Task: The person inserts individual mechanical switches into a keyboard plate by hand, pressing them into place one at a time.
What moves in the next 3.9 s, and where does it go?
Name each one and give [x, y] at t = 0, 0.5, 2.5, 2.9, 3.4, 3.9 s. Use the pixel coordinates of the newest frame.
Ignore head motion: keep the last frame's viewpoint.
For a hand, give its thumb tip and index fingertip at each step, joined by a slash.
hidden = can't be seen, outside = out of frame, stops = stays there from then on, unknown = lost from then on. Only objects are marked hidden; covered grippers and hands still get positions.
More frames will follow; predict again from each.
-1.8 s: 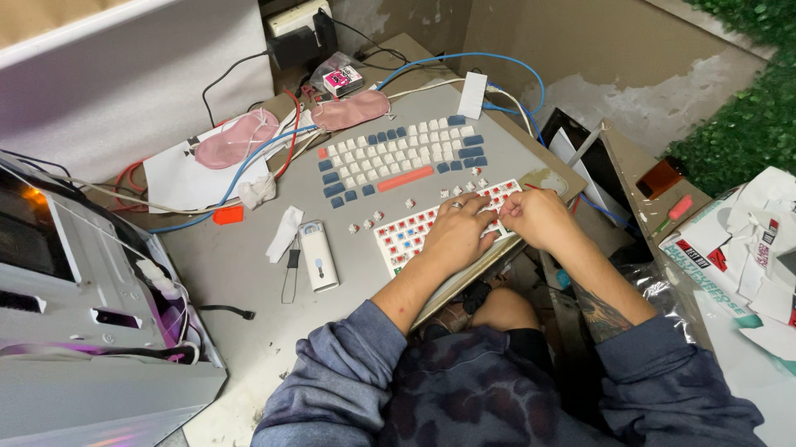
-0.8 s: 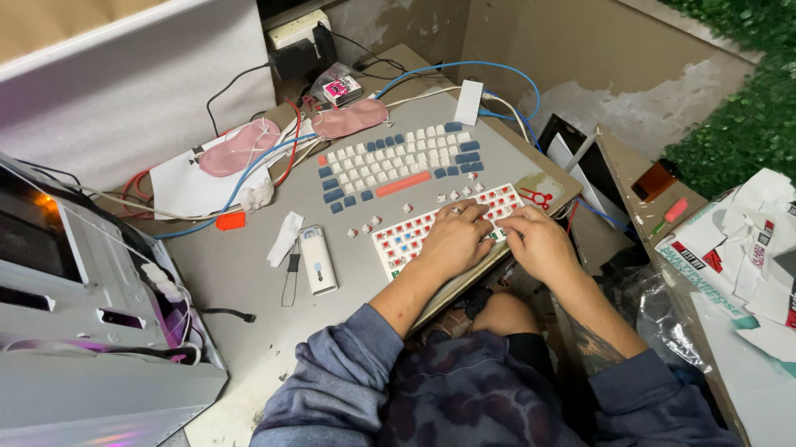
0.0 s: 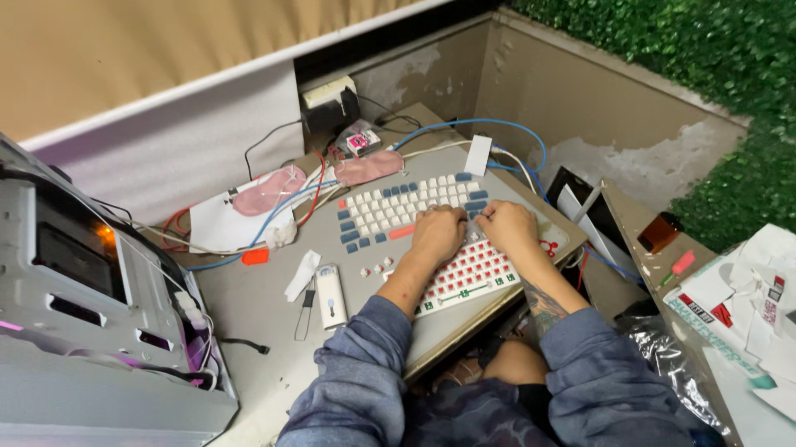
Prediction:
white and red keyboard switch: [479, 214] hidden [512, 247] [521, 247] [523, 246] [529, 246]
left hand: [464, 225]/[464, 219] [464, 229]/[463, 221] outside [502, 291]/[503, 255] [499, 300]/[502, 258] [499, 299]/[501, 257]
right hand: [477, 219]/[487, 215] [480, 220]/[483, 217] [514, 254]/[517, 243] [523, 253]/[523, 247] [531, 253]/[525, 246] [538, 247]/[531, 247]

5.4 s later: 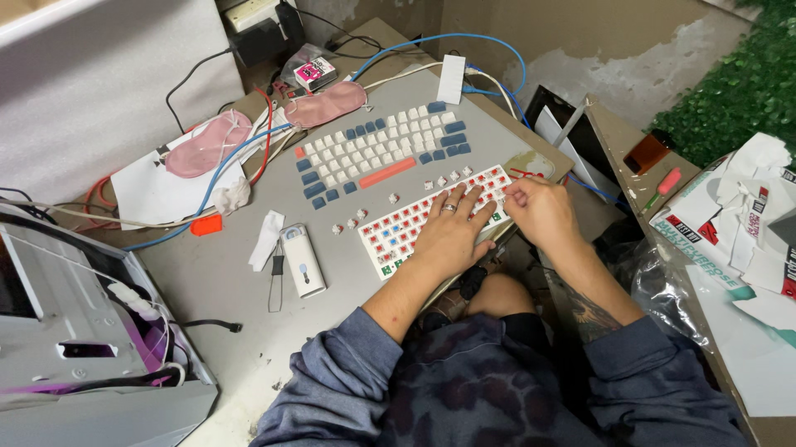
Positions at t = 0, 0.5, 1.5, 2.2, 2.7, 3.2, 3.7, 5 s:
white and red keyboard switch: [337, 228] [337, 228] [337, 228] [337, 228] [337, 228] [337, 228] [337, 228] [392, 223]
left hand: [491, 248]/[492, 203] [491, 248]/[493, 203] [491, 248]/[493, 204] [491, 249]/[492, 204] [490, 253]/[491, 203] [412, 280]/[392, 214] [325, 248]/[317, 233] [383, 230]/[382, 225]
right hand: [509, 198]/[511, 190] [515, 203]/[507, 192] [513, 202]/[510, 197] [520, 201]/[514, 195] [505, 204]/[501, 198] [436, 242]/[430, 218] [372, 241]/[363, 229] [397, 231]/[395, 217]

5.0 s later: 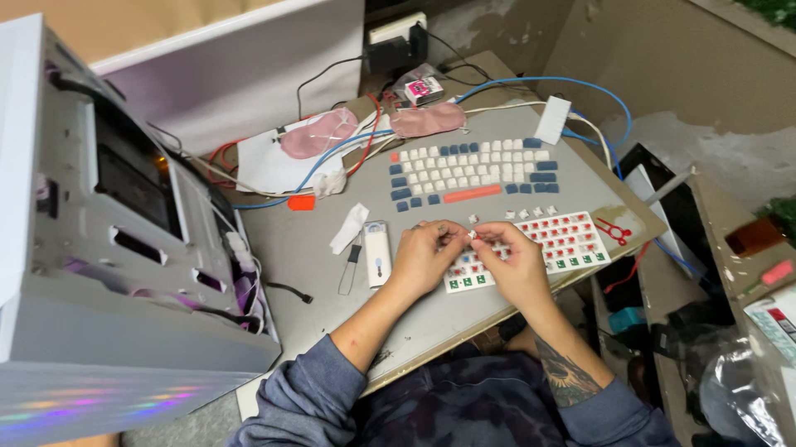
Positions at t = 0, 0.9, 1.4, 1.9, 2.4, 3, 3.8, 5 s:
white and red keyboard switch: [471, 235] [486, 246] [482, 249] [489, 249] [460, 273] [456, 278] [457, 280] [452, 288]
left hand: [465, 240]/[464, 235] [477, 251]/[476, 248] [476, 255]/[471, 254] [470, 286]/[466, 232] [449, 296]/[455, 239] [449, 295]/[456, 237] [450, 295]/[456, 237] [419, 240]/[420, 230]
right hand: [476, 244]/[477, 230] [494, 253]/[493, 244] [492, 257]/[490, 247] [494, 258]/[494, 248] [468, 278]/[465, 274] [465, 281]/[463, 279] [465, 283]/[463, 279] [439, 235]/[436, 227]

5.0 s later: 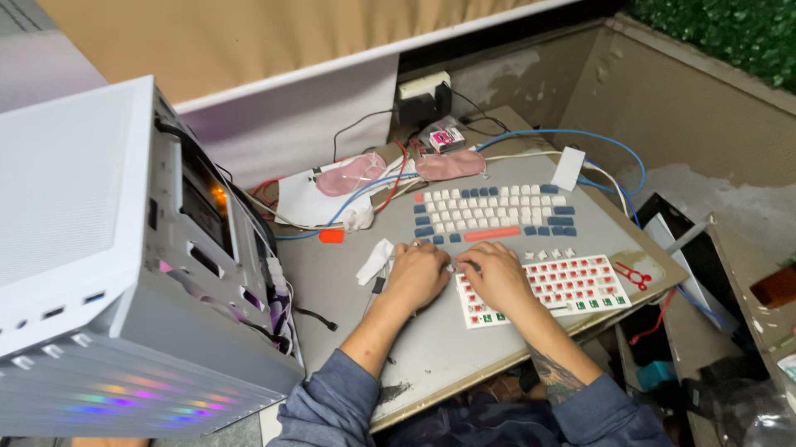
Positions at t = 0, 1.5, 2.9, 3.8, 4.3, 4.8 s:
white and red keyboard switch: [450, 264] [492, 263] [491, 303] [488, 309] stops
left hand: [445, 272]/[445, 263] [483, 274]/[481, 259] [472, 317]/[482, 265] [474, 321]/[484, 273] stops
right hand: [463, 268]/[461, 261] [502, 266]/[497, 259] [497, 307]/[496, 299] [495, 311]/[494, 305] stops

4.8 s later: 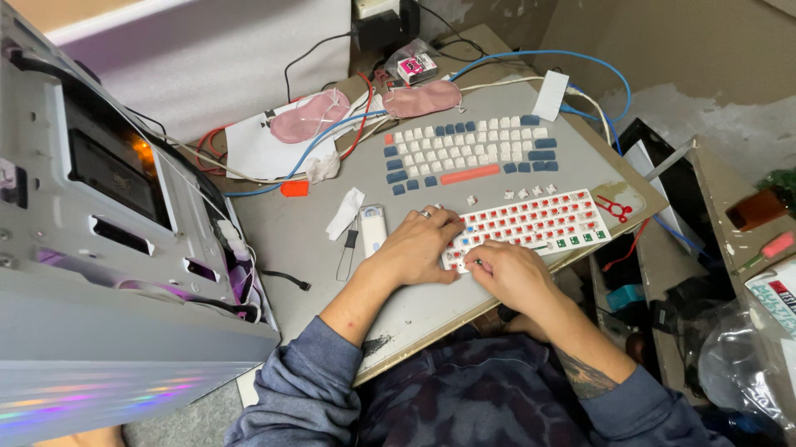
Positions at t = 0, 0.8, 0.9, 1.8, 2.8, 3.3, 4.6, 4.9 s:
white and red keyboard switch: hidden [431, 210] [432, 210] [475, 216] [483, 250] [478, 255] stops
left hand: [452, 277]/[462, 227] [422, 213]/[423, 208] [426, 219]/[426, 211] [469, 225]/[468, 225] [466, 279]/[469, 217] stops
right hand: [469, 268]/[470, 262] [441, 211]/[442, 205] [444, 212]/[442, 206] [485, 225]/[483, 218] [488, 256]/[489, 248] [486, 258]/[487, 253] stops

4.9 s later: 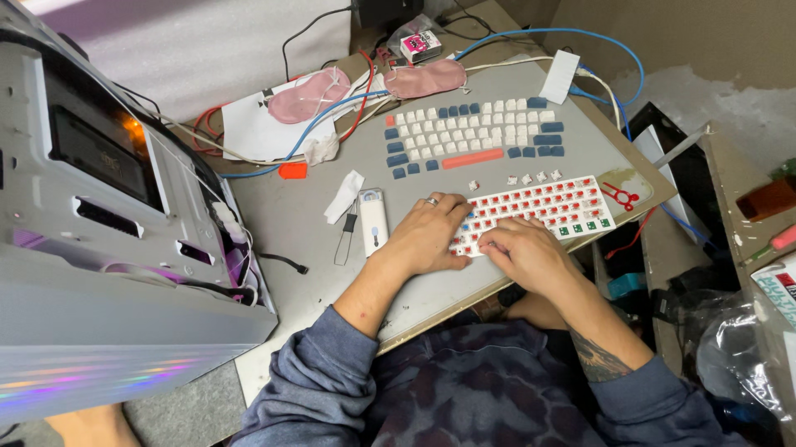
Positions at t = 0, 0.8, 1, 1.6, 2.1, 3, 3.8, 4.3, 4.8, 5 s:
white and red keyboard switch: [473, 185] [473, 185] [473, 185] [472, 188] [471, 190] [511, 205] [506, 215] [504, 228] [520, 227] [526, 229]
left hand: [465, 264]/[469, 206] [464, 263]/[468, 206] [466, 263]/[468, 204] [445, 206]/[440, 180] [449, 210]/[446, 187] [501, 213]/[496, 211] [497, 229]/[491, 225] [483, 264]/[489, 199] [493, 261]/[499, 198] [503, 260]/[507, 196]
right hand: [488, 250]/[487, 246] [486, 257]/[483, 248] [488, 243]/[486, 235] [469, 198]/[470, 194] [474, 194]/[471, 187] [513, 216]/[512, 203] [510, 226]/[509, 214] [507, 236]/[505, 229] [522, 235]/[522, 228] [529, 237]/[527, 230]

